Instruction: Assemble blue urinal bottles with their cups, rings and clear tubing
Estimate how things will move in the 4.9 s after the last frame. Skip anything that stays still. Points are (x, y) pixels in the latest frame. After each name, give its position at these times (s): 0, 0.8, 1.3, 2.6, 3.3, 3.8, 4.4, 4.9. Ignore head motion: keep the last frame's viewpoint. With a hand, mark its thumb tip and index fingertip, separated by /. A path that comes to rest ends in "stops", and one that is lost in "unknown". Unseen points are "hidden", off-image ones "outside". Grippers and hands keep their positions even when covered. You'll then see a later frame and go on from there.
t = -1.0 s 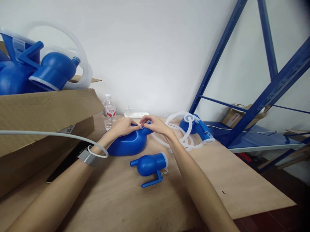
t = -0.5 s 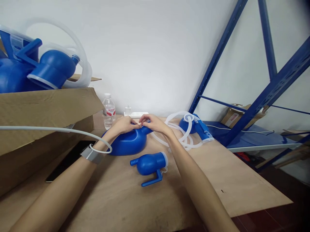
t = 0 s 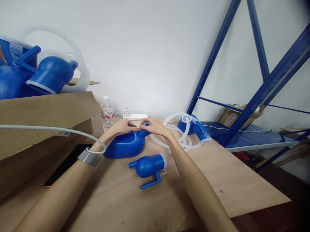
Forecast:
blue cup with handle and white lid: (149, 166) (149, 166) (149, 166) (141, 157) (106, 148) (135, 149) (128, 139) (129, 145)
blue urinal bottle: (125, 144) (127, 144) (126, 142) (131, 134) stops
clear tubing: (170, 139) (170, 139) (166, 139) (168, 134) (164, 138) (162, 140) (167, 139) (169, 137)
left hand: (141, 130)/(137, 130) (141, 129)/(135, 130) (138, 124)/(132, 123) (139, 168)/(143, 147) (129, 142)/(130, 148) (136, 159)/(135, 142) (126, 142)/(118, 134) unknown
right hand: (140, 127)/(140, 128) (142, 126)/(139, 127) (149, 122)/(148, 117) (161, 146)/(156, 145) (139, 151)/(140, 136) (129, 167)/(132, 139) (149, 144)/(147, 133) (146, 150)/(149, 149)

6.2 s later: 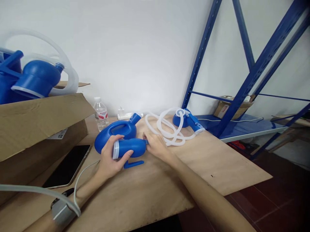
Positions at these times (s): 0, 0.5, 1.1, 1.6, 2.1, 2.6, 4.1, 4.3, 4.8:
blue cup with handle and white lid: (131, 148) (126, 147) (122, 146) (123, 147) (124, 148) stops
right hand: (146, 143)/(142, 138) (154, 136)/(150, 132) (142, 145)/(136, 135) (144, 145)/(141, 138) (142, 153)/(136, 141) (139, 153)/(135, 143) (144, 144)/(135, 135) (144, 143)/(137, 137) (142, 147)/(142, 143)

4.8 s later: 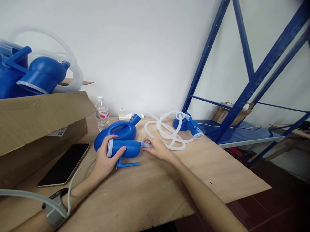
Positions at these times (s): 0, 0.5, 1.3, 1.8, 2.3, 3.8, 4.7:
blue cup with handle and white lid: (126, 148) (126, 148) (132, 159) (133, 157) (131, 155) (134, 160) (134, 151)
left hand: (123, 146)/(118, 138) (124, 146)/(117, 138) (131, 167)/(126, 158) (132, 166)/(131, 158) (131, 163)/(127, 152) (128, 169)/(133, 169) (127, 150)/(125, 146)
right hand: (142, 149)/(142, 145) (144, 142)/(141, 139) (142, 144)/(139, 142) (142, 142)/(138, 141) (146, 143)/(143, 140) (144, 145)/(143, 145) (145, 145)/(141, 136)

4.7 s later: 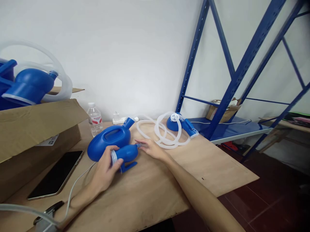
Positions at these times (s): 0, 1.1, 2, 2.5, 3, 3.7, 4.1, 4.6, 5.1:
blue cup with handle and white lid: (126, 154) (119, 162) (121, 162) (121, 160) (118, 167) (121, 163) (118, 162) (119, 161) (121, 160)
left hand: (119, 154)/(117, 150) (140, 145)/(137, 149) (135, 147)/(133, 151) (138, 144)/(134, 149) (133, 147)/(133, 150) (140, 146)/(135, 149) (139, 145)/(132, 150) (139, 145)/(135, 149) (140, 144)/(137, 147)
right hand: (138, 147)/(133, 139) (134, 155)/(135, 143) (137, 151)/(136, 150) (137, 151)/(134, 148) (135, 153)/(134, 149) (137, 150)/(140, 148) (135, 152)/(138, 148) (135, 152)/(138, 148) (137, 152)/(137, 144)

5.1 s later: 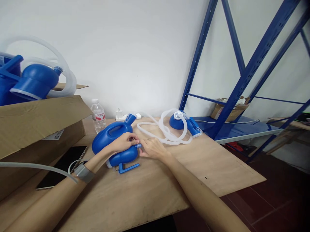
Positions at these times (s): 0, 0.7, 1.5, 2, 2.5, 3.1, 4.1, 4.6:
blue cup with handle and white lid: (124, 156) (127, 151) (132, 144) (130, 151) (117, 146) (120, 146) (103, 136) (109, 128)
clear tubing: (154, 131) (157, 130) (155, 132) (156, 131) (150, 132) (153, 131) (143, 129) (143, 127)
right hand: (139, 149)/(139, 141) (140, 143)/(140, 140) (145, 145)/(139, 139) (144, 142)/(137, 136) (166, 133)/(167, 129) (174, 131)/(175, 125) (138, 139)/(140, 132) (142, 140)/(140, 141)

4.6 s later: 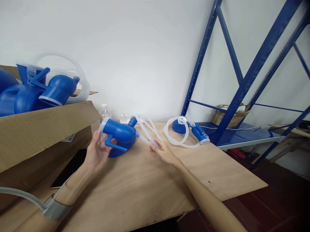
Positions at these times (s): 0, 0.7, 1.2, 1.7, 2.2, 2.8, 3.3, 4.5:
blue cup with handle and white lid: (119, 132) (123, 138) (144, 123) (132, 132) (131, 141) (133, 140) (134, 151) (120, 144)
clear tubing: (149, 131) (150, 137) (145, 144) (144, 145) (142, 146) (144, 144) (146, 147) (144, 135)
left hand: (100, 128)/(106, 127) (102, 131)/(120, 133) (117, 135)/(126, 130) (125, 141)/(126, 136) (123, 142)/(121, 137) (115, 131)/(121, 128) (123, 143)/(120, 127) (121, 150)/(124, 138)
right hand: (150, 144)/(146, 145) (138, 169)/(133, 160) (148, 146)/(145, 138) (144, 154)/(143, 158) (149, 161)/(148, 164) (150, 156)/(145, 159) (150, 166)/(148, 170) (152, 148)/(148, 142)

